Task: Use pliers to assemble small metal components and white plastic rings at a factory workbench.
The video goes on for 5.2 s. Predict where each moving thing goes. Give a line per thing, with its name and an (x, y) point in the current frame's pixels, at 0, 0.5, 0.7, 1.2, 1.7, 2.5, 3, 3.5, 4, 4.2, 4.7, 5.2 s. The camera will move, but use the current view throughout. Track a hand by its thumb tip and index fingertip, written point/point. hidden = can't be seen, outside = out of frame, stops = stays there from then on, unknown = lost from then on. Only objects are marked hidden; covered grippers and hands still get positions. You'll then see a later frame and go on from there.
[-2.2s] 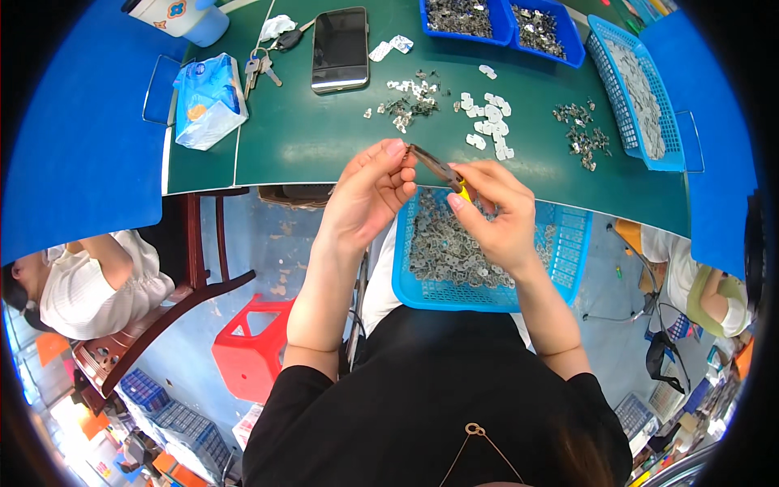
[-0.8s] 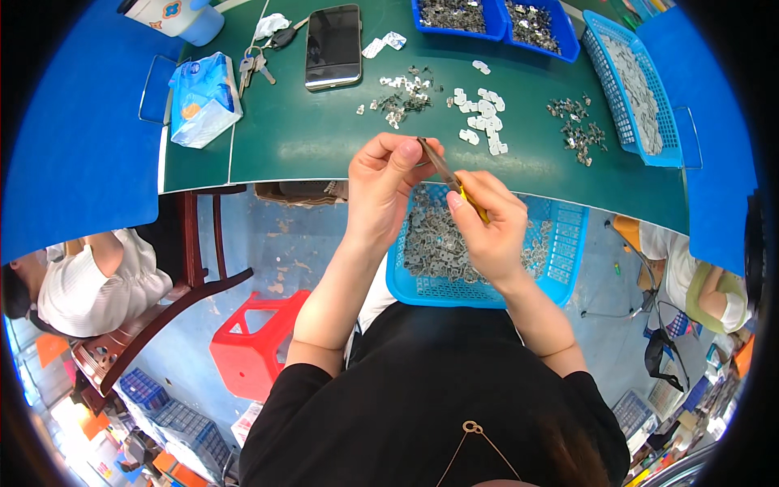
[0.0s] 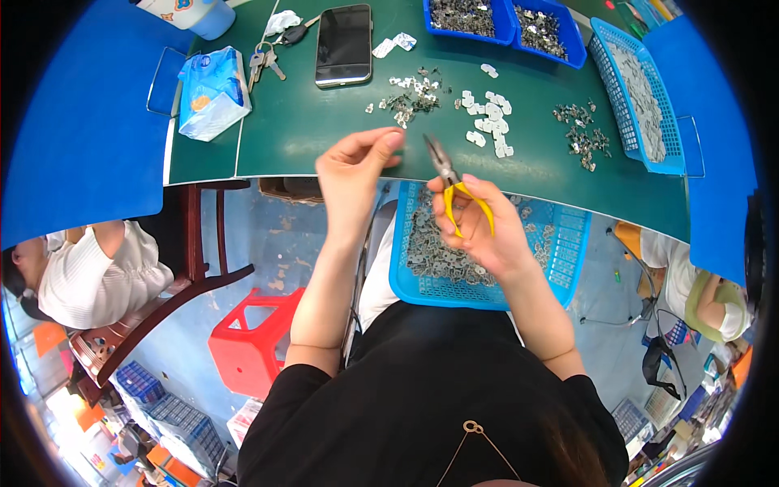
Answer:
yellow-handled pliers: (452, 181) (461, 176) (464, 176) (455, 169) (458, 172) (464, 173) (465, 197) (460, 174) (469, 174) (475, 171) stops
small metal component: (369, 108) (369, 108) (393, 100) (426, 126) (432, 131) (440, 130) (444, 142) (366, 120) hidden hidden hidden hidden
small metal component: hidden hidden hidden hidden hidden hidden hidden hidden (379, 85) (414, 92) (447, 117) (452, 117)
left hand: (393, 133)/(396, 133) (366, 108)/(358, 109) (385, 109)/(382, 102) (418, 143)/(416, 125) (420, 145)/(420, 129) (429, 135)/(432, 137) (428, 144)/(434, 152) (359, 121)/(353, 113) (380, 94)/(375, 91) (408, 101)/(406, 91) (439, 138)/(440, 117) (448, 136)/(446, 114)
right hand: (468, 178)/(432, 190) (477, 178)/(442, 172) (474, 182)/(451, 164) (464, 186)/(449, 164) (465, 184)/(449, 166) (468, 187)/(459, 167) (483, 189)/(448, 203) (474, 185)/(437, 172) (482, 187)/(445, 171) (478, 183)/(458, 161) (478, 180)/(462, 155) (481, 177)/(463, 162)

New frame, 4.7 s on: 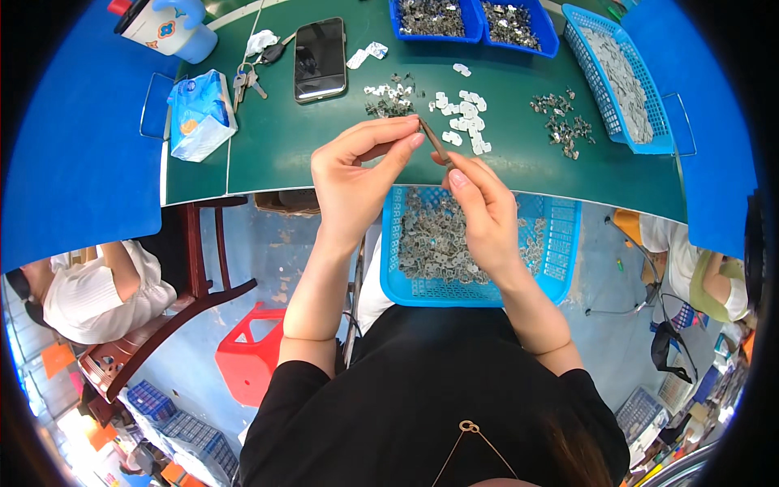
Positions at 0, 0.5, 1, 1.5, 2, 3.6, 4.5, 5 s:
yellow-handled pliers: (448, 163) (453, 164) (453, 182) (455, 170) (455, 167) (459, 160) (455, 178) (462, 166)
small metal component: (420, 119) (425, 119) (427, 127) (355, 120) hidden hidden hidden hidden
small metal component: hidden hidden hidden hidden (372, 79) (433, 112) (438, 125) hidden
left hand: (413, 141)/(412, 120) (421, 138)/(418, 117) (413, 130)/(420, 129) (349, 119)/(345, 114) (368, 83)/(364, 77) (427, 124)/(426, 107) (429, 131)/(433, 131) (354, 122)/(349, 114)
right hand: (457, 178)/(440, 156) (458, 175)/(442, 162) (471, 179)/(435, 183) (471, 170)/(432, 170) (464, 178)/(435, 166) (459, 171)/(449, 148) (471, 176)/(433, 186) (473, 173)/(444, 163)

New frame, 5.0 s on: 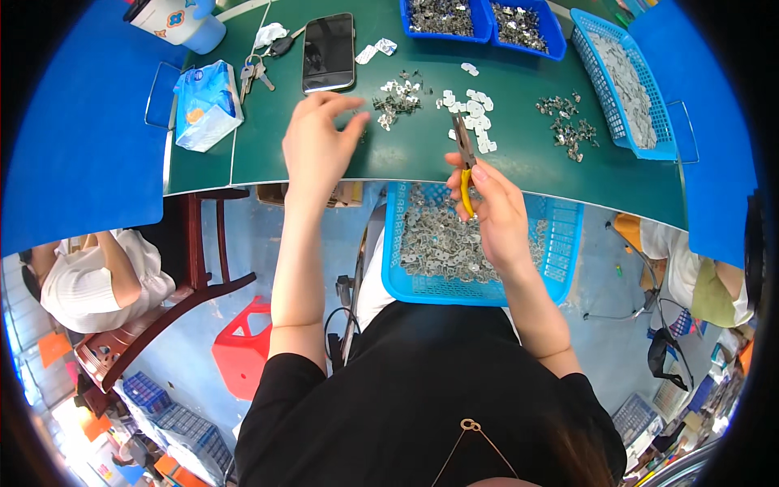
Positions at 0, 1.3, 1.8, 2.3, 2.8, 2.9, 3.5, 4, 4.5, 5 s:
yellow-handled pliers: (467, 163) hidden (459, 163) (454, 166) (456, 166) (455, 165) (462, 179) (455, 189) (457, 166) (463, 163)
small metal component: hidden (399, 129) (413, 121) (429, 121) (431, 122) (430, 121) (440, 128) (434, 132) hidden hidden
left hand: (360, 117)/(356, 109) (392, 133)/(391, 128) (403, 126)/(402, 115) (427, 137)/(422, 121) (430, 138)/(424, 124) (430, 138)/(424, 124) (429, 135)/(434, 135) (419, 137)/(428, 139) (345, 125)/(340, 115) (388, 124)/(384, 114)

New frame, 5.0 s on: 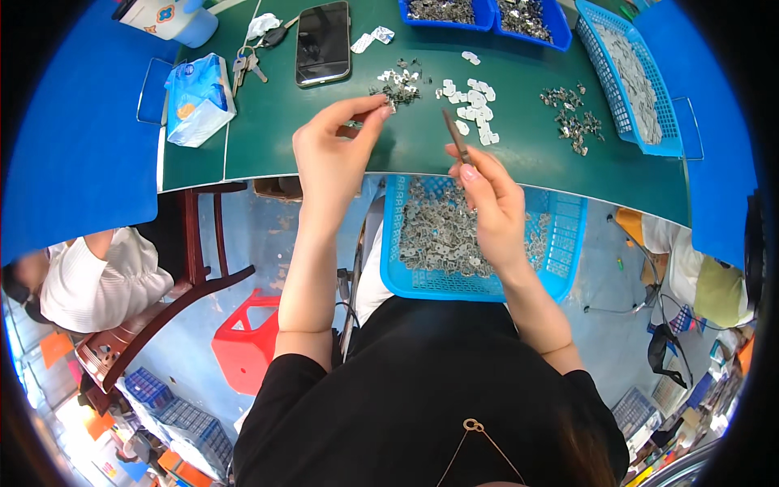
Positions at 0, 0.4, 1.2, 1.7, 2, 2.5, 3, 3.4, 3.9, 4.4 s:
yellow-handled pliers: (465, 156) (451, 166) (449, 164) (452, 162) (454, 166) (451, 183) (462, 157) (469, 160) (453, 169) (454, 171)
small metal component: (389, 102) (418, 118) (417, 116) (422, 115) (427, 119) (426, 127) hidden hidden hidden hidden
small metal component: hidden hidden hidden hidden hidden hidden hidden (401, 112) (417, 122) (421, 125)
left hand: (386, 115)/(382, 105) (409, 136)/(407, 118) (408, 137)/(410, 121) (422, 130)/(413, 115) (416, 125)/(420, 127) (419, 134)/(426, 137) (347, 114)/(341, 109) (400, 116)/(390, 114) (411, 132)/(405, 118) (417, 138)/(410, 126)
right hand: (466, 171)/(452, 148) (450, 177)/(437, 153) (450, 175)/(434, 157) (452, 175)/(440, 152) (456, 180)/(443, 156) (468, 180)/(424, 189) (477, 165)/(441, 159) (482, 171)/(449, 161) (454, 182)/(444, 158) (456, 186)/(447, 160)

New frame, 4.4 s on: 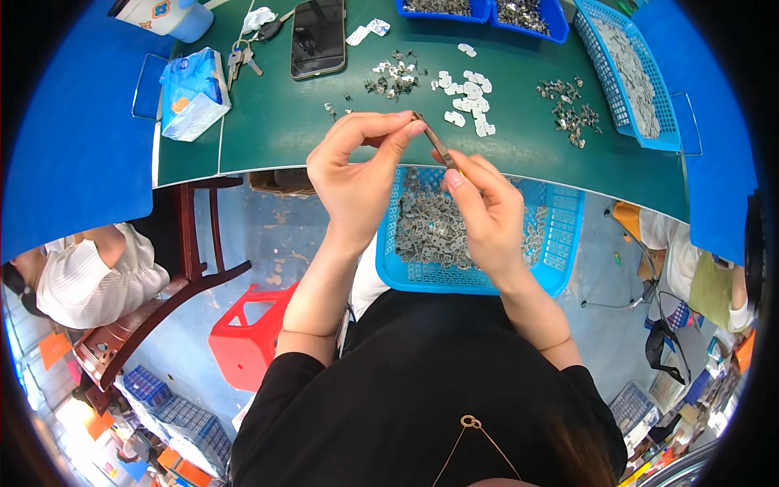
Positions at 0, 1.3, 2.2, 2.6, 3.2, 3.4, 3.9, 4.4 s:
yellow-handled pliers: (449, 162) (456, 182) (475, 152) (491, 154) (466, 168) (467, 169) (469, 171) (473, 178)
small metal component: hidden hidden hidden (451, 80) (437, 111) (434, 111) (433, 113) (443, 118)
left hand: (412, 128)/(404, 117) (410, 132)/(419, 136) (416, 89)/(411, 80) (441, 86)/(441, 82) (434, 127)/(425, 107) (431, 125)/(422, 107) (429, 124)/(422, 109) (431, 123)/(437, 117)
right hand: (452, 177)/(442, 151) (475, 175)/(432, 187) (498, 162)/(447, 154) (501, 173)/(467, 154) (464, 189)/(458, 154) (465, 189)/(458, 157) (467, 189)/(460, 162) (475, 194)/(457, 171)

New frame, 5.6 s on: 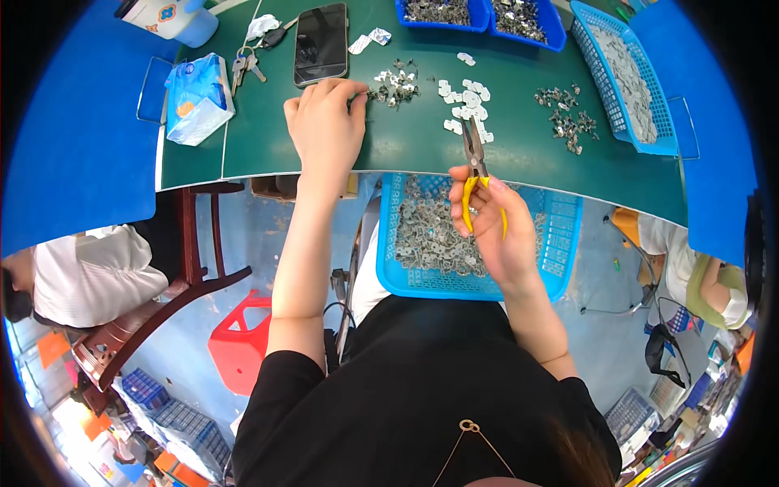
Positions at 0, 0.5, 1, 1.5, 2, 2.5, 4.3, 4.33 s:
small metal component: hidden (373, 78) (407, 82) (428, 112) (433, 117) (436, 119) hidden hidden
left hand: (361, 99)/(362, 89) (369, 81)/(366, 78) (403, 93)/(393, 76) (421, 124)/(416, 104) (426, 128)/(425, 116) (428, 122)/(423, 102) (370, 80)/(371, 72) (370, 80)/(370, 73)
right hand: (497, 179)/(454, 172) (496, 179)/(455, 173) (470, 184)/(453, 159) (462, 192)/(447, 163) (462, 190)/(447, 166) (464, 189)/(453, 166) (478, 183)/(446, 172) (478, 183)/(446, 172)

